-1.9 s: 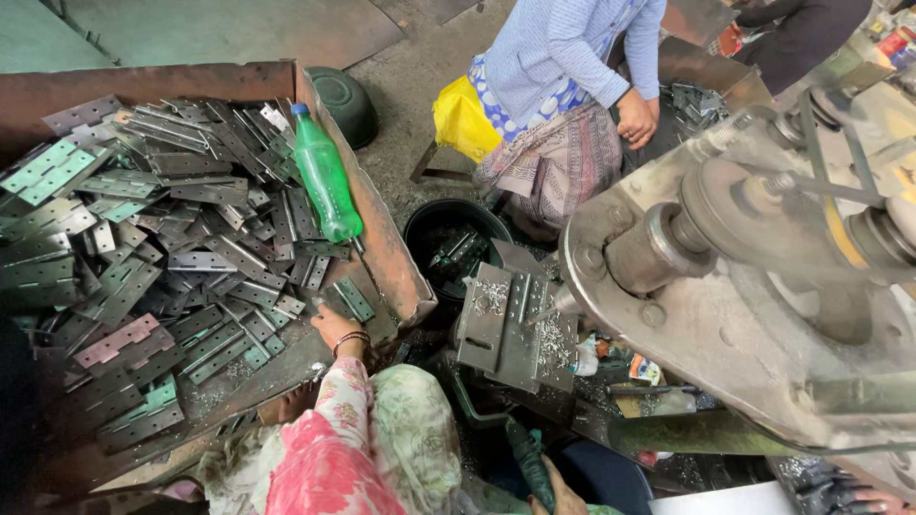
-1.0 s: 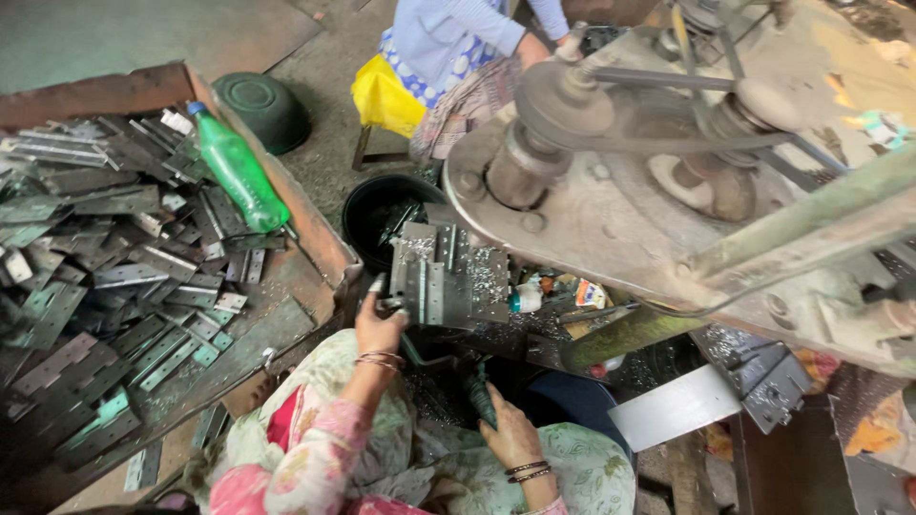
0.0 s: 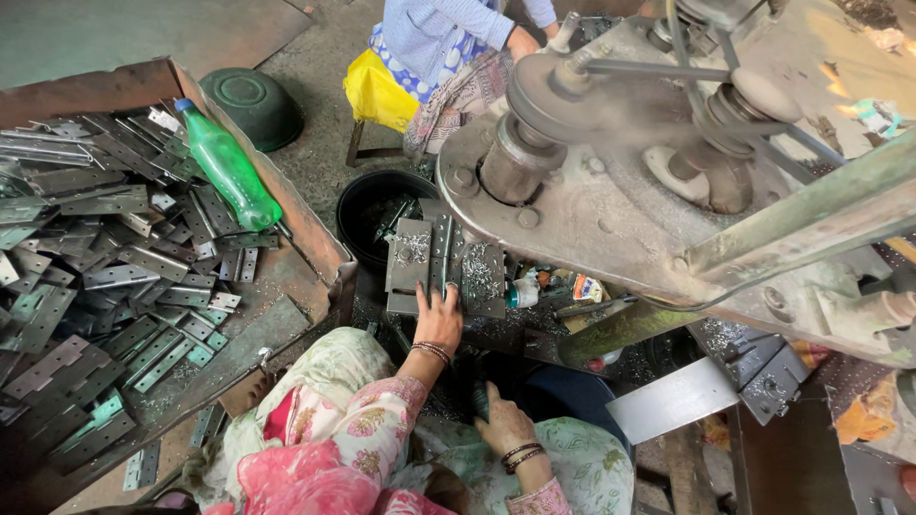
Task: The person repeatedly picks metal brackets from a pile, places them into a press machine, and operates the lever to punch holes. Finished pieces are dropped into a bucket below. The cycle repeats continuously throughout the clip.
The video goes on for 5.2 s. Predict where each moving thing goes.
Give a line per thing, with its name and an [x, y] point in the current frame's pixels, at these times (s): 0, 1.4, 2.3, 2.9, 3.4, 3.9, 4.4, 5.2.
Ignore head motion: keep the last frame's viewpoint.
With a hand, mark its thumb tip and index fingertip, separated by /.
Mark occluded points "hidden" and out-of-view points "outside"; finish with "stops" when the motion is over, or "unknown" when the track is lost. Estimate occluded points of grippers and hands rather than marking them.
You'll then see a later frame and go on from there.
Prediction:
dark green lever handle: [479, 398] [480, 401] [470, 420] [478, 396] [494, 410] [486, 409] [480, 400] [470, 419]
steel hinge with holes: [445, 275] [447, 248] [450, 240] [449, 287] [452, 311] [458, 300] [446, 276] [448, 262]
left hand: [458, 315]/[449, 307] [443, 286]/[439, 280] [446, 270]/[444, 263] [444, 322]/[439, 305] [441, 332]/[445, 316] [422, 299]/[426, 270] [453, 314]/[441, 305] [445, 298]/[438, 291]
right hand: [477, 424]/[492, 384] [466, 436]/[484, 401] [460, 431]/[483, 399] [476, 422]/[491, 396] [481, 374]/[495, 349] [480, 331]/[480, 310] [474, 421]/[488, 381] [466, 431]/[486, 397]

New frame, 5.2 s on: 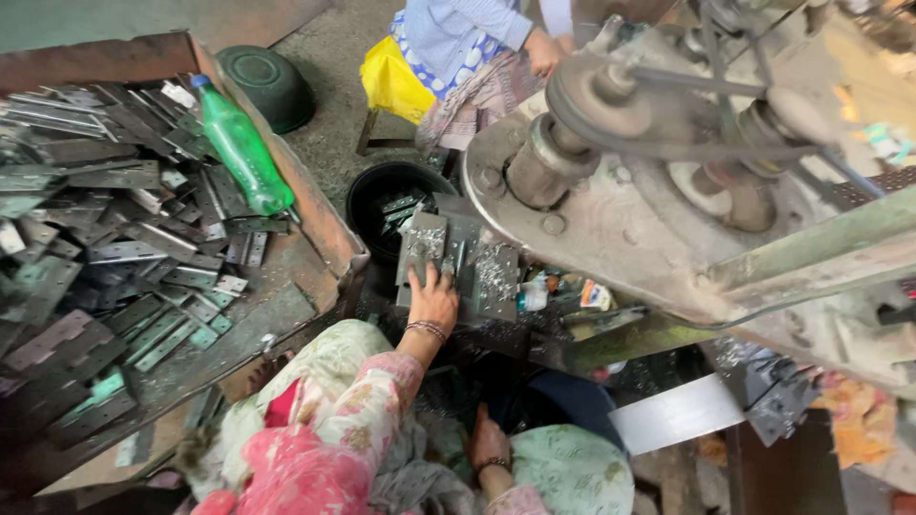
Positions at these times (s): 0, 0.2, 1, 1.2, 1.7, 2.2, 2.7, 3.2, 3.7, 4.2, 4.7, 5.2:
dark green lever handle: [469, 418] [473, 415] [481, 405] [476, 414] [492, 400] [503, 381] [508, 385] [490, 387] [484, 395] [479, 400] [471, 417] [466, 415]
steel hinge with holes: [459, 259] [461, 258] [461, 242] [463, 235] [462, 239] [462, 240] [462, 240] [462, 240] [462, 240] [460, 232] [461, 225] [461, 218]
steel hinge with holes: [163, 342] [163, 342] [163, 342] [163, 342] [163, 342] [163, 342] [164, 339] [208, 296] [453, 288] [456, 271] stops
left hand: [453, 295]/[445, 287] [451, 296]/[447, 284] [454, 275]/[452, 268] [459, 264]/[455, 258] [451, 282]/[451, 268] [216, 328]/[212, 316] [198, 350]/[188, 330] [220, 302]/[194, 285] [452, 336]/[458, 312] [462, 309]/[457, 287] [467, 312]/[461, 310] [463, 304]/[460, 284]
right hand: [464, 429]/[486, 397] [467, 428]/[487, 396] [470, 430]/[489, 397] [467, 428]/[488, 399] [483, 424]/[501, 390] [506, 410]/[523, 379] [511, 415]/[529, 380] [491, 418]/[510, 385] [476, 421]/[494, 392] [476, 423]/[492, 393] [469, 430]/[487, 396] [457, 424]/[483, 391]

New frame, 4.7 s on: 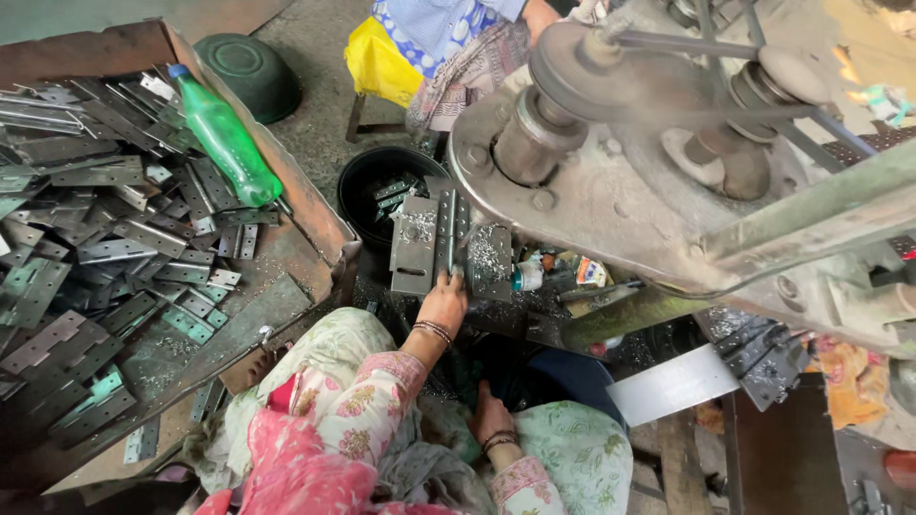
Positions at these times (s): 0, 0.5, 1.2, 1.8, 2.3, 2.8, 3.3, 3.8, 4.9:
dark green lever handle: [471, 398] [466, 396] [468, 399] [470, 400] [476, 393] [478, 386] [480, 374] [500, 399] [470, 398]
steel hinge with holes: [449, 253] [449, 249] [450, 241] [451, 233] [455, 220] [454, 223] [449, 283] [472, 284] [452, 259]
left hand: [463, 295]/[457, 294] [458, 287]/[454, 268] [445, 284]/[439, 277] [446, 266]/[444, 260] [449, 250]/[446, 246] [448, 256]/[445, 244] [435, 324]/[434, 305] [443, 290]/[440, 279] [452, 296]/[444, 289]
right hand: [470, 411]/[487, 377] [458, 405]/[482, 373] [466, 406]/[485, 379] [460, 409]/[483, 378] [466, 406]/[486, 374] [471, 407]/[488, 373] [476, 396]/[492, 374] [497, 324]/[507, 308] [465, 414]/[486, 376]

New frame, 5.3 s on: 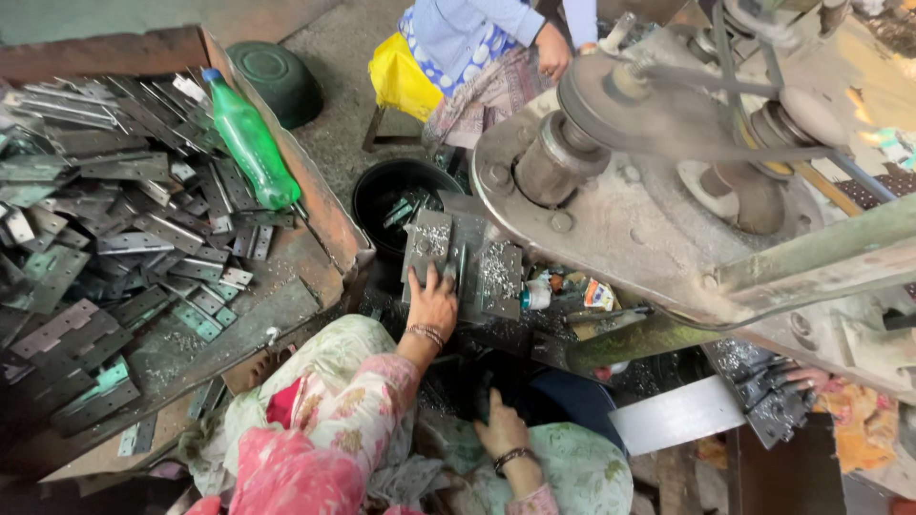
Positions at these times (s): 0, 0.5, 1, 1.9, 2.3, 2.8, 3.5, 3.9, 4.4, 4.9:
dark green lever handle: [484, 401] [474, 413] [470, 416] [483, 410] [504, 374] [512, 377] [486, 387] [483, 394] [483, 402] [487, 394]
steel hinge with holes: [461, 267] [464, 258] [465, 246] [470, 237] [467, 239] [467, 239] [467, 239] [467, 239] [467, 227] [468, 227]
steel hinge with holes: [96, 396] [96, 396] [96, 396] [96, 396] [96, 396] [101, 399] [401, 267] [462, 282] [462, 275] [463, 272]
left hand: [455, 300]/[448, 291] [457, 292]/[451, 281] [455, 279]/[452, 270] [459, 285]/[458, 273] [247, 306]/[248, 303] [159, 373]/[171, 349] [383, 292]/[397, 274] [462, 334]/[463, 314] [463, 313]/[461, 297] [466, 313]/[461, 299]
right hand: [468, 429]/[486, 394] [471, 425]/[489, 391] [465, 425]/[488, 391] [474, 421]/[495, 391] [507, 402]/[524, 368] [511, 405]/[530, 372] [486, 417]/[503, 382] [478, 420]/[495, 385] [477, 426]/[494, 391] [485, 415]/[499, 387]

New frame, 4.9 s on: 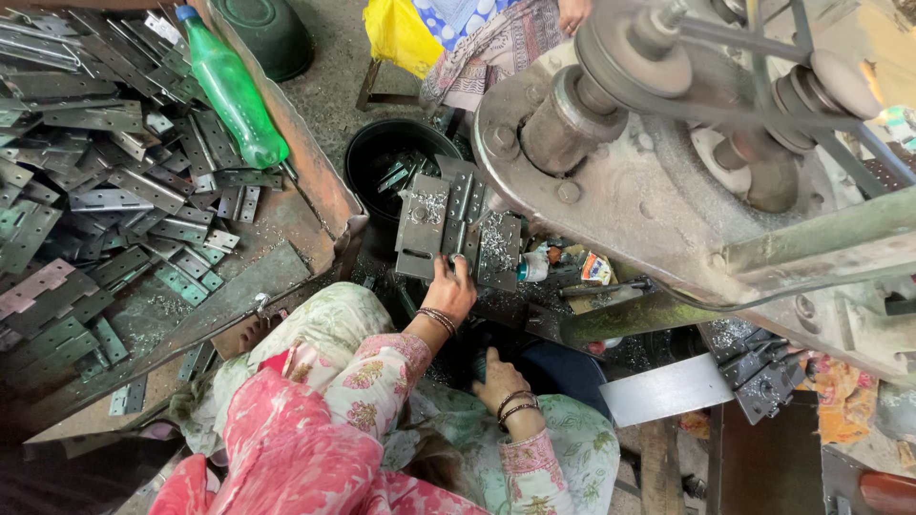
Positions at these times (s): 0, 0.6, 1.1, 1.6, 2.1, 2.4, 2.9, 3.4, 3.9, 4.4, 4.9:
dark green lever handle: [479, 365] [478, 362] [466, 376] [468, 377] [462, 380] [478, 369] [468, 377] [463, 384] [463, 382] [475, 370] [473, 367]
steel hinge with holes: [467, 195] [465, 194] [466, 190] [466, 188] [465, 185] [465, 180] [466, 171] hidden hidden hidden hidden
steel hinge with holes: [459, 242] [454, 247] [459, 233] [460, 233] [459, 230] [460, 225] [462, 217] [462, 214] [467, 201] [461, 218] [453, 273]
left hand: [461, 284]/[457, 269] [458, 292]/[452, 276] [459, 278]/[454, 264] [464, 275]/[461, 263] [461, 276]/[460, 260] [461, 267]/[452, 262] [455, 256]/[448, 251] [455, 244]/[450, 241] [461, 233]/[457, 227] [451, 253]/[449, 241] [445, 303]/[448, 287]
right hand: [477, 385]/[492, 358] [472, 379]/[487, 352] [463, 394]/[483, 359] [463, 394]/[482, 363] [459, 390]/[481, 358] [462, 396]/[478, 367] [461, 394]/[479, 365] [457, 389]/[480, 362] [451, 392]/[477, 364] [468, 389]/[483, 366] [467, 379]/[484, 359]

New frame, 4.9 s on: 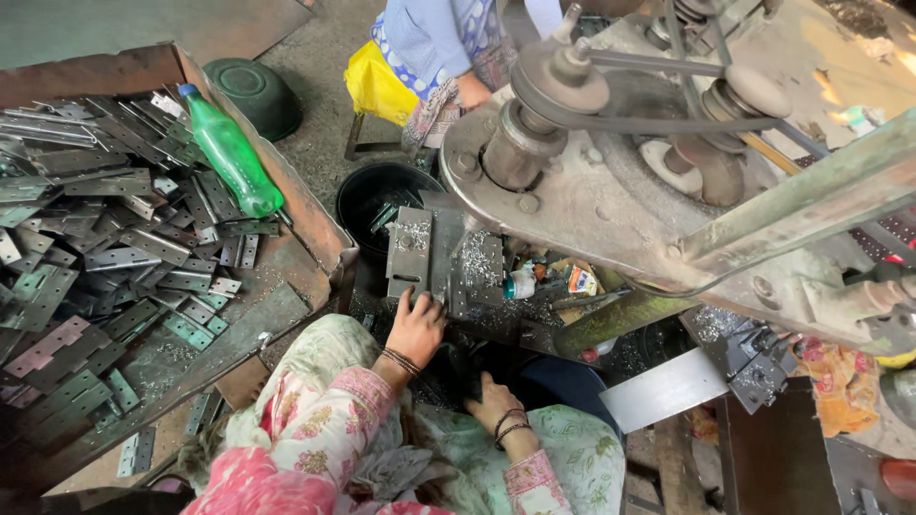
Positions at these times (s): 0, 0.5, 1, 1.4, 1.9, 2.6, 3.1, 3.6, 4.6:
dark green lever handle: [471, 383] [486, 407] [486, 407] [471, 396] [478, 385] [480, 382] [473, 397] [468, 403] [489, 370]
steel hinge with holes: [442, 293] [487, 283] [449, 282] [447, 272] [448, 264] [450, 247] [449, 241] [454, 229] [472, 232]
left hand: [440, 326]/[441, 310] [446, 290]/[448, 275] [446, 312]/[437, 301] [447, 305]/[440, 299] [442, 292]/[434, 288] [446, 270]/[439, 267] [445, 268]/[440, 263] [451, 257]/[447, 249] [115, 404]/[83, 365]
right hand: [470, 401]/[485, 380] [506, 300]/[514, 291] [461, 343]/[464, 311] [468, 421]/[485, 386] [467, 420]/[481, 391] [471, 419]/[484, 394] [472, 420]/[485, 386] [454, 418]/[479, 387] [502, 397]/[519, 367]

